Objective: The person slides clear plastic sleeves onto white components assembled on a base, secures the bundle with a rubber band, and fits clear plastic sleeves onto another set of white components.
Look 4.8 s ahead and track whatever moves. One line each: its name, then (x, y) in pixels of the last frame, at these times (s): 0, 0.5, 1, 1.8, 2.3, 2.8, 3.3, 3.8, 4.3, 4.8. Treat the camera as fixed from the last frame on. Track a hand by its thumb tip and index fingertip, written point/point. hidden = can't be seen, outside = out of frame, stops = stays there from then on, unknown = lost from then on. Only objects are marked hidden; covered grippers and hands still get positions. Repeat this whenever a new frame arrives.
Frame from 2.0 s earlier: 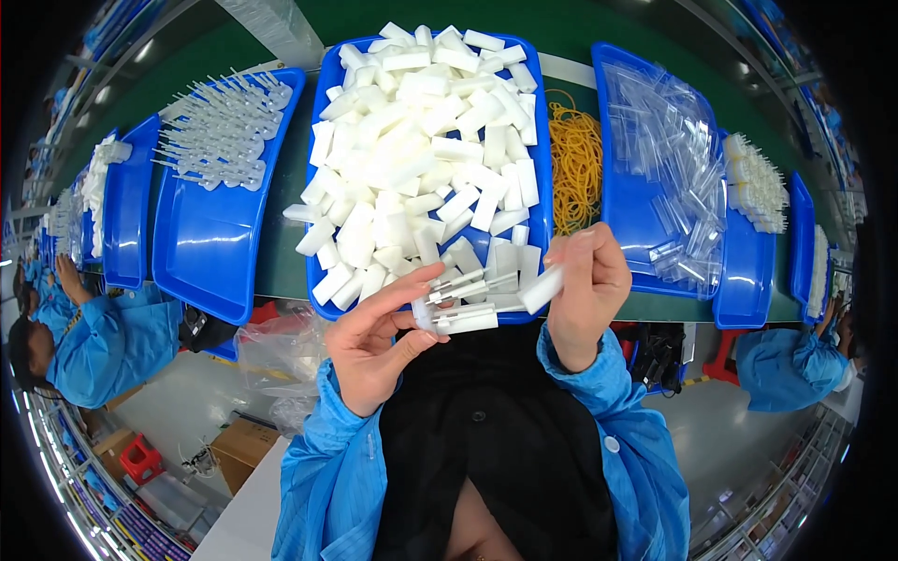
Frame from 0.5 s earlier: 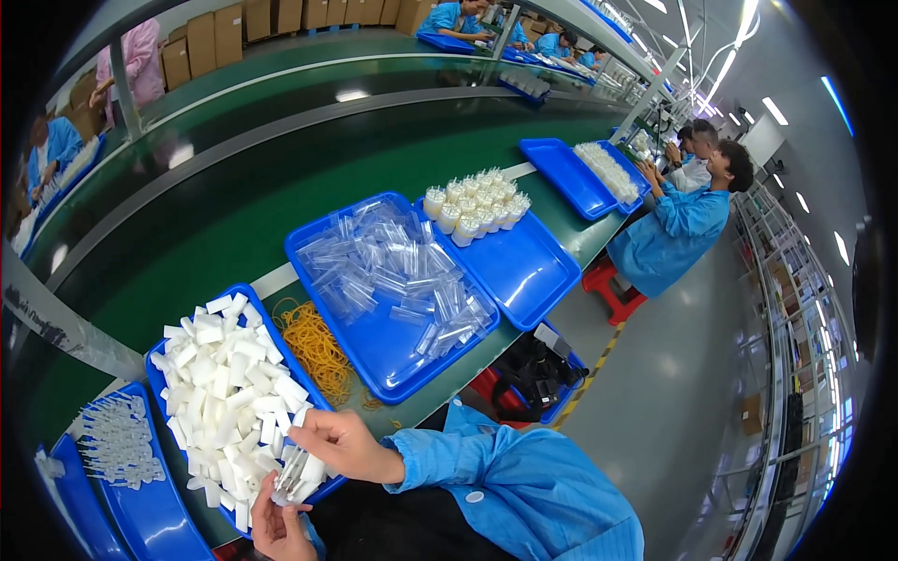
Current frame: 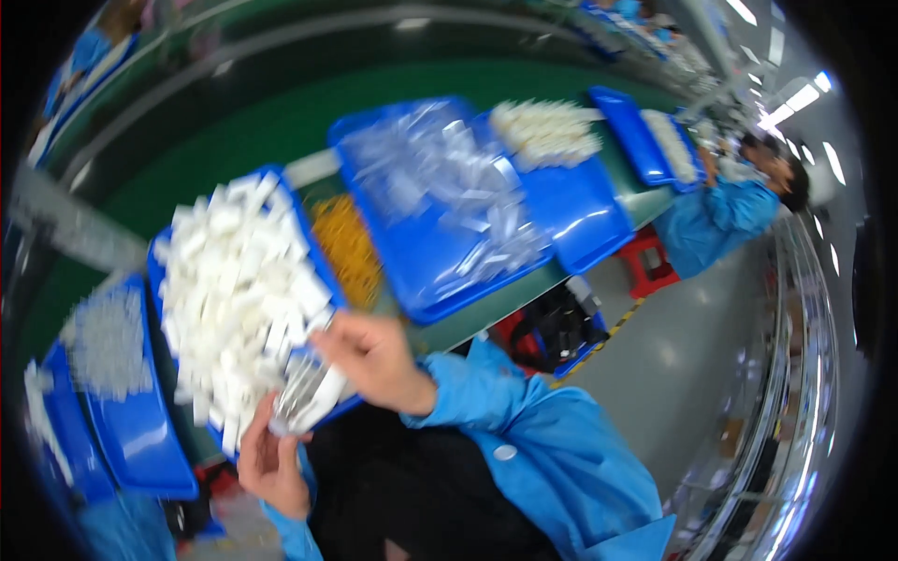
white pronged base assembly: (300, 396) (310, 416) (319, 414) (290, 429) (303, 421) (297, 415) (297, 416) (305, 414) (303, 418) (273, 414)
white foam piece: (331, 384) (344, 386) (347, 389) (296, 433) (312, 425) hidden hidden hidden hidden hidden
white foam piece: hidden hidden hidden hidden (287, 359) (338, 363) (326, 383) (317, 399) (311, 424) (280, 418)
left hand: (287, 433)/(264, 404) (315, 443)/(285, 418) (329, 441)/(300, 414) (293, 451)/(265, 415) (302, 443)/(285, 411) (295, 441)/(274, 413) (306, 444)/(276, 416) (319, 446)/(288, 417) (315, 449)/(279, 416) (270, 440)/(243, 410)
right hand: (317, 343)/(334, 362) (339, 330)/(348, 355) (344, 343)/(351, 355) (313, 362)/(302, 349) (292, 369)/(285, 345) (341, 337)/(339, 330) (332, 366)/(330, 358) (329, 389)/(320, 377) (330, 412)/(321, 397) (332, 402)/(329, 375)

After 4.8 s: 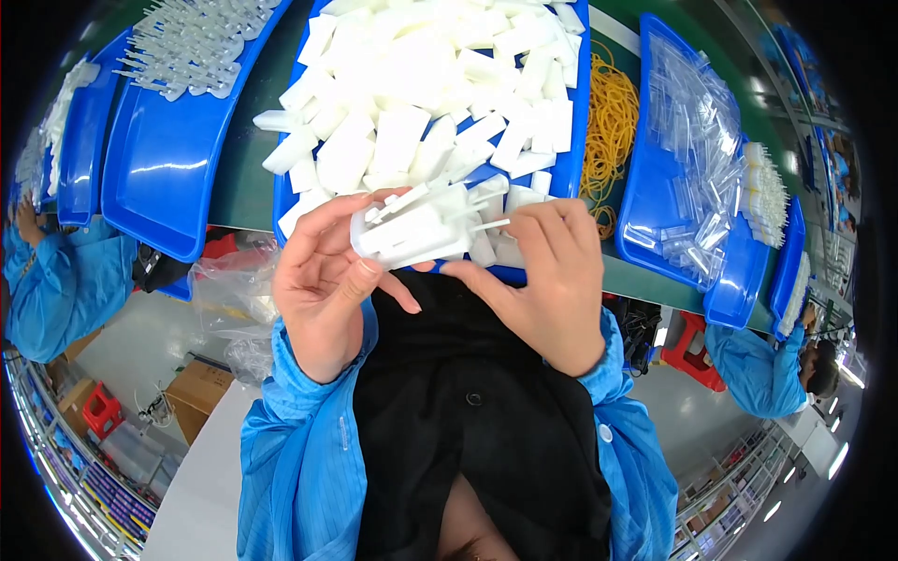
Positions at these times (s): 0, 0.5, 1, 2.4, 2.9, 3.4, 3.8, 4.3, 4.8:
white pronged base assembly: (414, 229) (434, 247) (437, 238) (454, 248) (423, 235) (451, 246) (460, 259) (458, 251) (460, 248)
white foam piece: hidden hidden (549, 214) (505, 254) (423, 244) hidden hidden hidden hidden
white foam piece: hidden hidden (534, 257) (534, 257) (534, 257) (558, 254) (567, 252) (575, 243) (569, 250)
left hand: (384, 262)/(365, 193) (394, 273)/(390, 220) (412, 277)/(403, 208) (439, 298)/(429, 233) (393, 272)/(380, 202) (403, 280)/(405, 221) (431, 301)/(419, 254) (429, 291)/(412, 247) (431, 288)/(418, 244)
right hand: (479, 258)/(512, 229) (496, 257)/(497, 228) (537, 231)/(544, 204) (541, 252)/(537, 232) (549, 256)/(572, 236) (565, 265)/(567, 245) (587, 244)/(590, 231) (619, 222)/(586, 215) (614, 221)/(574, 226)

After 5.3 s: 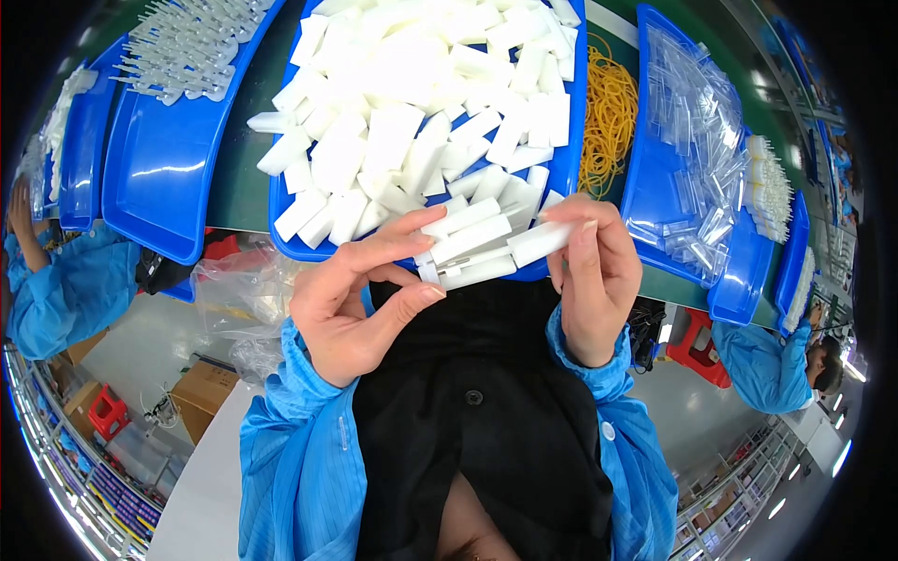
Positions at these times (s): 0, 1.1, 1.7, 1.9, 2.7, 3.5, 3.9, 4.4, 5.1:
white foam piece: (542, 241) (503, 259) (475, 279) (467, 268) hidden hidden hidden hidden hidden
clear plastic sleeve: hidden hidden hidden hidden (690, 204) (606, 256) (558, 262) (542, 260) (537, 267)
left hand: (435, 289)/(421, 246) (431, 291)/(417, 250) (438, 296)/(431, 257) (426, 287)/(414, 245) (419, 274)/(398, 202) (441, 288)/(448, 233) (434, 297)/(434, 249) (440, 297)/(426, 242) (453, 295)/(455, 259)
right hand: (577, 227)/(554, 212) (542, 262)/(544, 239) (504, 291)/(526, 267) (568, 273)/(570, 249) (674, 206)/(698, 203) (640, 253)/(625, 233) (592, 262)/(593, 239) (571, 274)/(581, 249) (547, 281)/(571, 257)

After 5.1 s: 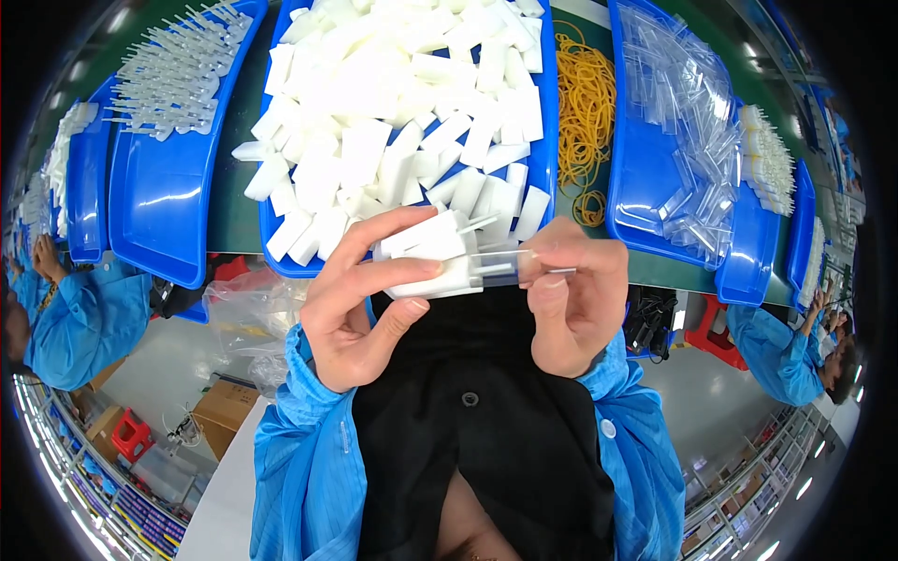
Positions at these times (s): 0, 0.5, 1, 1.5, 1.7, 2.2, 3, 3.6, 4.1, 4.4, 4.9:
white pronged base assembly: (429, 257) (423, 270) (413, 276) (421, 269) (434, 283) (431, 285) (449, 296) (459, 280) (456, 264) (436, 266) (429, 273)
clear plastic sleeve: (514, 266) (503, 298) (495, 304) (509, 275) (497, 289) (508, 290) (470, 313) (473, 305) (485, 294) hidden hidden
clear plastic sleeve: hidden hidden hidden hidden hidden hidden hidden (665, 197) (604, 256) (556, 260) (523, 268)
left hand: (433, 301)/(431, 266) (445, 321)/(448, 295) (439, 316)/(438, 298) (416, 318)/(403, 272) (424, 335)/(402, 258) (419, 341)/(401, 244) (434, 347)/(427, 256) (416, 324)/(417, 234) (436, 316)/(431, 258) (415, 318)/(410, 263) (413, 317)/(411, 274)
right hand: (527, 280)/(547, 253) (515, 309)/(543, 291) (510, 315)/(535, 299) (523, 287)/(538, 263) (518, 296)/(526, 277) (545, 303)/(535, 264) (500, 335)/(503, 298) (662, 194)/(680, 197) (636, 258)/(608, 245) (577, 269)/(580, 237) (540, 275)/(528, 246)

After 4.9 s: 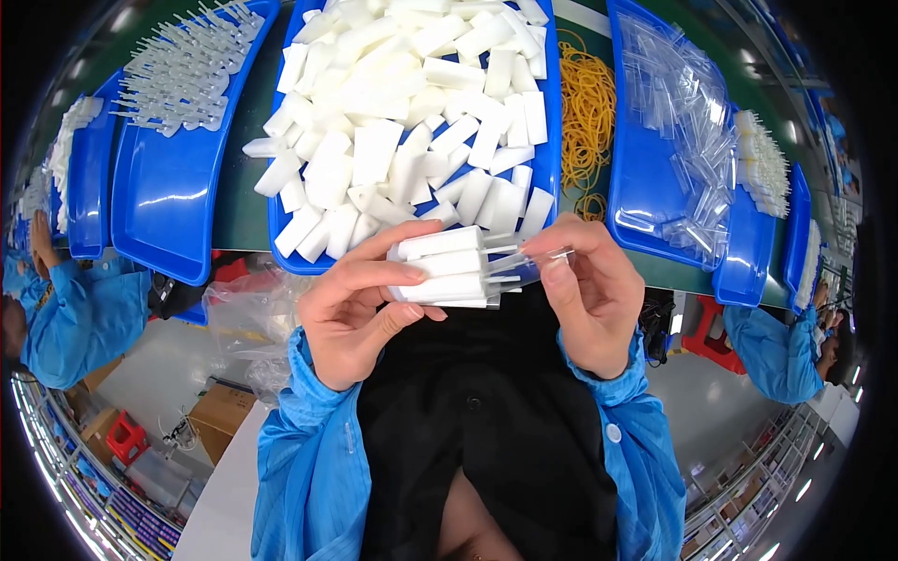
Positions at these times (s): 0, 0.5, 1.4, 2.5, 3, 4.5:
white pronged base assembly: (439, 268) (420, 266) (416, 263) (454, 295) (460, 287) (449, 257)
clear plastic sleeve: (530, 264) (505, 281) (501, 271) (501, 307) (481, 307) hidden
left hand: (423, 311)/(422, 269) (450, 315)/(444, 285) (428, 291)/(428, 267) (436, 345)/(426, 252) (428, 332)/(417, 242) (429, 310)/(414, 264)
right hand: (547, 270)/(535, 243) (527, 289)/(516, 262) (515, 281)/(506, 257) (517, 326)/(527, 291) (573, 258)/(583, 230) (605, 253)/(605, 227)

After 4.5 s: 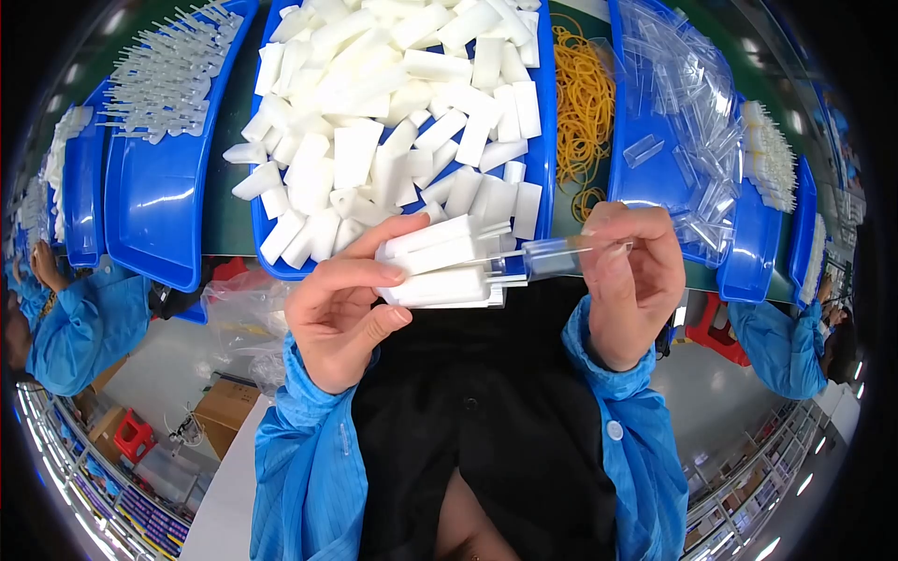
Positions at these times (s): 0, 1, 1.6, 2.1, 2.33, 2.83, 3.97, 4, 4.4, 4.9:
white pronged base assembly: (434, 264) (412, 260) (400, 258) (421, 258) (431, 264) (433, 274) (429, 277) (430, 278) (439, 285) (444, 269)
clear plastic sleeve: (568, 255) (499, 269) (489, 287) (511, 256) (493, 260) (508, 265) (488, 247) (487, 248) (484, 251) (468, 226)
clear plastic sleeve: (643, 150) (643, 150) (643, 150) (643, 150) (643, 150) (643, 150) (651, 153) (650, 152) (647, 167) (557, 268)
left hand: (413, 319)/(396, 272) (429, 300)/(426, 265) (439, 300)/(429, 278) (400, 304)/(393, 252) (411, 307)/(396, 236) (413, 321)/(395, 235) (378, 312)/(392, 232) (380, 313)/(395, 231) (397, 309)/(406, 243) (426, 317)/(415, 260)
right hand: (601, 258)/(601, 229) (516, 280)/(518, 249) (508, 303)/(512, 273) (524, 261)/(531, 231) (510, 271)/(513, 242) (539, 268)/(529, 236) (646, 145)/(667, 165) (644, 145)/(665, 166) (658, 178)/(656, 161) (605, 256)/(585, 232)

